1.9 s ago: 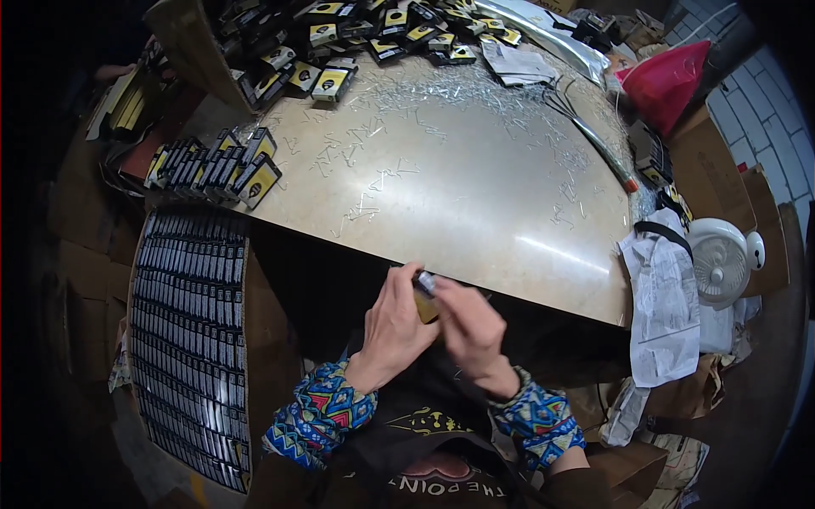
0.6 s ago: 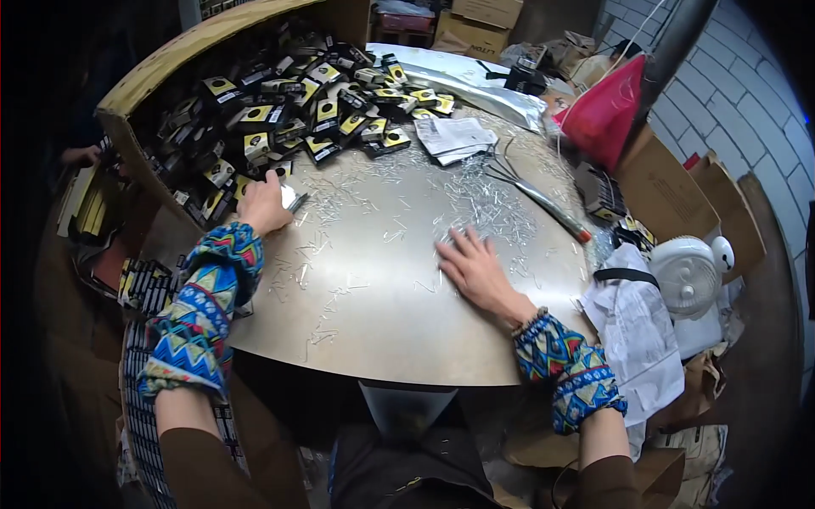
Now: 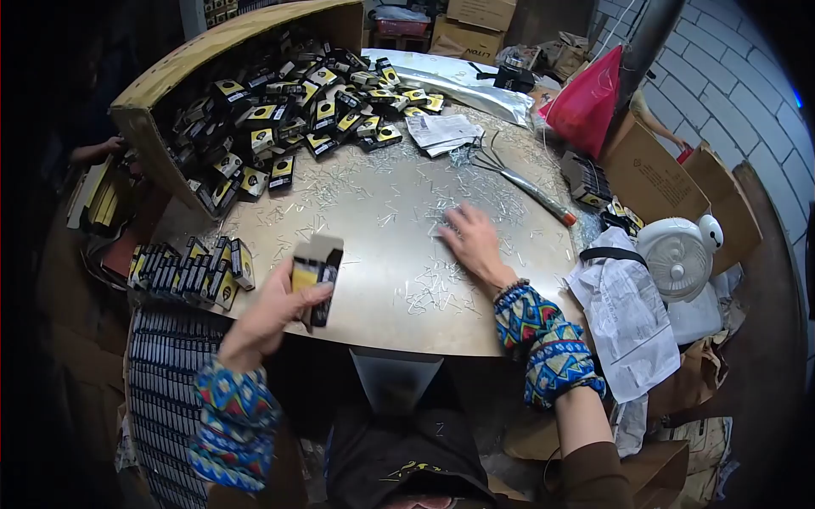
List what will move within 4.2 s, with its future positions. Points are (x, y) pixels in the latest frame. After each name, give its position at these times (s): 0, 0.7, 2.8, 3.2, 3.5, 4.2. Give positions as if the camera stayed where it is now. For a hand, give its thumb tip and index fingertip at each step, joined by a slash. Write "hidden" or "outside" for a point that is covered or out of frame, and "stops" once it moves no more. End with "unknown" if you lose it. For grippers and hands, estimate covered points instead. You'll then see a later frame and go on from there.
small black and yellow box: (315, 285) (346, 400) (384, 422) (363, 432) (356, 407) (371, 389)
bunch of small metal pins: (436, 288) (433, 276) (386, 412) (371, 431) (367, 402) (383, 376)
left hand: (328, 280)/(325, 264) (323, 378)/(340, 374) (408, 437)/(378, 407) (382, 440)/(358, 413) (383, 413)/(348, 380) (397, 394)/(368, 360)
right hand: (446, 230)/(453, 215) (438, 276)/(437, 263) (402, 416)/(390, 403) (399, 420)/(386, 404) (399, 400)/(390, 385) (390, 388)/(385, 366)

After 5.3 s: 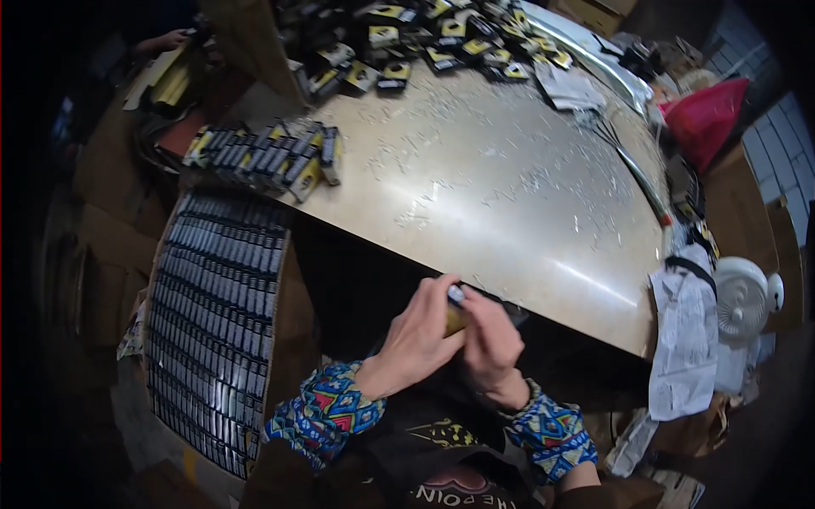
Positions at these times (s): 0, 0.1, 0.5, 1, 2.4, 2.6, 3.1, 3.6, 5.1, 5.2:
small black and yellow box: (455, 309) (456, 260) (346, 170) stops
small black and yellow box: hidden hidden hidden hidden (364, 312) (413, 369) (435, 372) (416, 379) (451, 346) (451, 345)
bunch of small metal pins: (554, 185) (554, 185) (513, 177) (581, 208) (522, 219) (489, 257) (446, 363) (420, 378) hidden hidden
left hand: (463, 325)/(452, 273) (448, 275)/(432, 219) (381, 107)/(389, 93) (381, 96)/(386, 92) (367, 298)/(372, 288) (415, 354)/(418, 346) (441, 375)/(437, 360) (422, 394)/(419, 349) (458, 355)/(448, 320) (457, 355)/(448, 322)
right hand: (470, 310)/(469, 294) (471, 284)/(475, 259) (460, 191)/(465, 163) (564, 218)/(573, 192) (490, 223)/(500, 194) (459, 259)/(471, 228) (486, 334)/(475, 309) (464, 371)/(459, 355) (462, 348)/(463, 332) (462, 346)/(464, 332)

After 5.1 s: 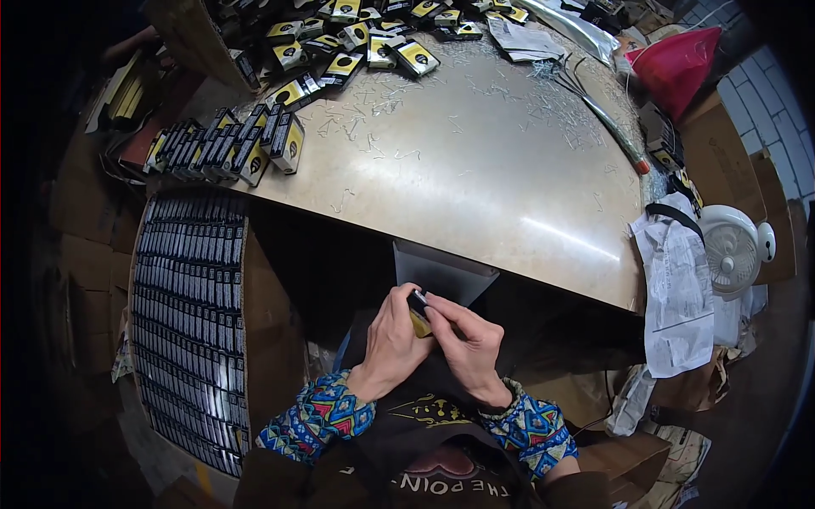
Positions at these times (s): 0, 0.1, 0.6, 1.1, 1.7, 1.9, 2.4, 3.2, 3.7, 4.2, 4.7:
small black and yellow box: (419, 313) (420, 312) (432, 313) (540, 220) (492, 209) (445, 216) hidden hidden (299, 139) stops
small black and yellow box: (416, 59) (416, 59) (416, 59) (416, 59) (416, 59) (416, 59) (412, 58) (413, 68) (392, 341) (413, 340) (389, 342)
bunch of small metal pins: hidden hidden hidden hidden (535, 91) (535, 91) (521, 102) (472, 176) (433, 200) (418, 331) (388, 336)
left hand: (430, 322)/(413, 285) (429, 323)/(413, 287) (446, 321)/(422, 287) (464, 309)/(448, 252) (450, 240)/(442, 199) (425, 215)/(421, 182) (406, 84)/(418, 55) (422, 74)/(411, 66) (392, 326)/(392, 319) (428, 351)/(414, 320) (404, 359)/(382, 312)
right hand: (431, 314)/(430, 297) (432, 312)/(431, 296) (448, 316)/(444, 304) (551, 234)/(556, 208) (497, 225)/(503, 199) (457, 219)/(461, 189) (485, 107)/(494, 89) (481, 177)/(482, 146) (417, 207)/(412, 179) (460, 304)/(442, 285) (421, 359)/(418, 330)

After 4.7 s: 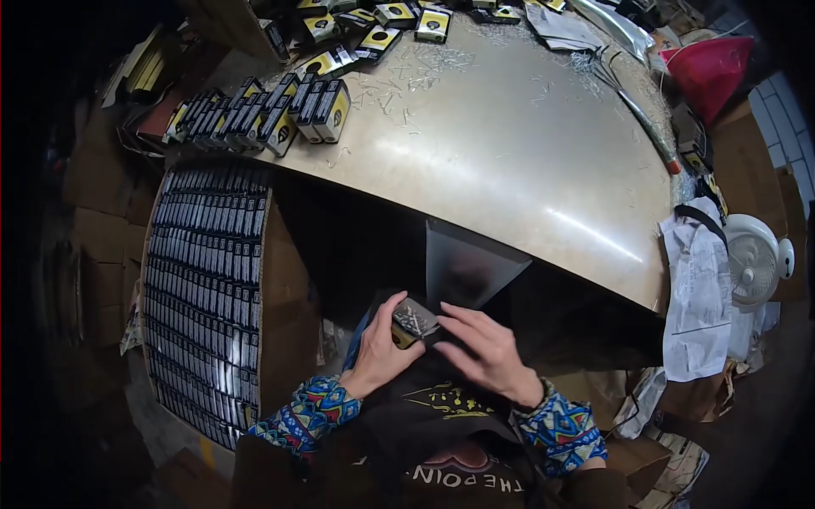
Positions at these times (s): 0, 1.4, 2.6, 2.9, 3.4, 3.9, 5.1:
small black and yellow box: (410, 324) (446, 283) (455, 291) (455, 284) (435, 134) (345, 114) (345, 114)
small black and yellow box: (327, 64) (327, 64) (327, 64) (327, 64) (327, 64) (336, 74) (336, 217)
small black and yellow box: (433, 25) (433, 25) (433, 25) (433, 25) (433, 25) (425, 13) (397, 36)
bunch of small metal pins: (413, 318) (454, 269) hidden hidden hidden hidden hidden
bunch of small metal pins: hidden hidden hidden (417, 70) (417, 70) (410, 69) (533, 168)
left hand: (423, 343)/(405, 294) (469, 303)/(431, 241) (460, 308)/(449, 263) (464, 300)/(448, 258) (430, 158)/(428, 124) (332, 94)/(320, 75) (328, 176)/(340, 169)
right hand: (443, 343)/(444, 313) (461, 316)/(483, 275) (466, 296)/(468, 276) (468, 293)/(469, 280) (526, 176)/(524, 160) (405, 65)/(415, 48) (548, 140)/(546, 121)

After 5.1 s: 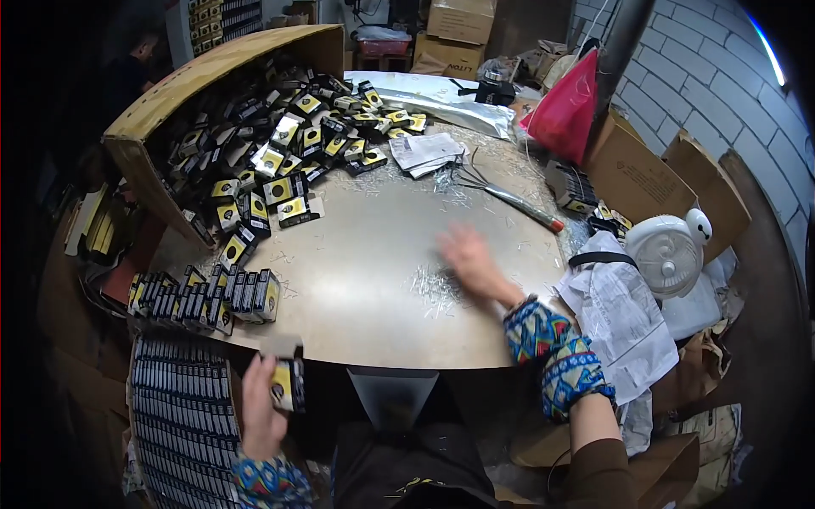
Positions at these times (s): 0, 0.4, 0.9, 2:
small black and yellow box: (285, 379) (347, 432) (394, 444) (376, 447)
bunch of small metal pins: (436, 288) (436, 288) (402, 325) (379, 441)
left hand: (271, 350)/(279, 342) (337, 420)/(341, 412) (391, 436)/(391, 423) (391, 455)/(360, 428)
right hand: (439, 264)/(435, 246) (439, 256)/(438, 234) (378, 324)/(376, 300) (394, 455)/(387, 437)

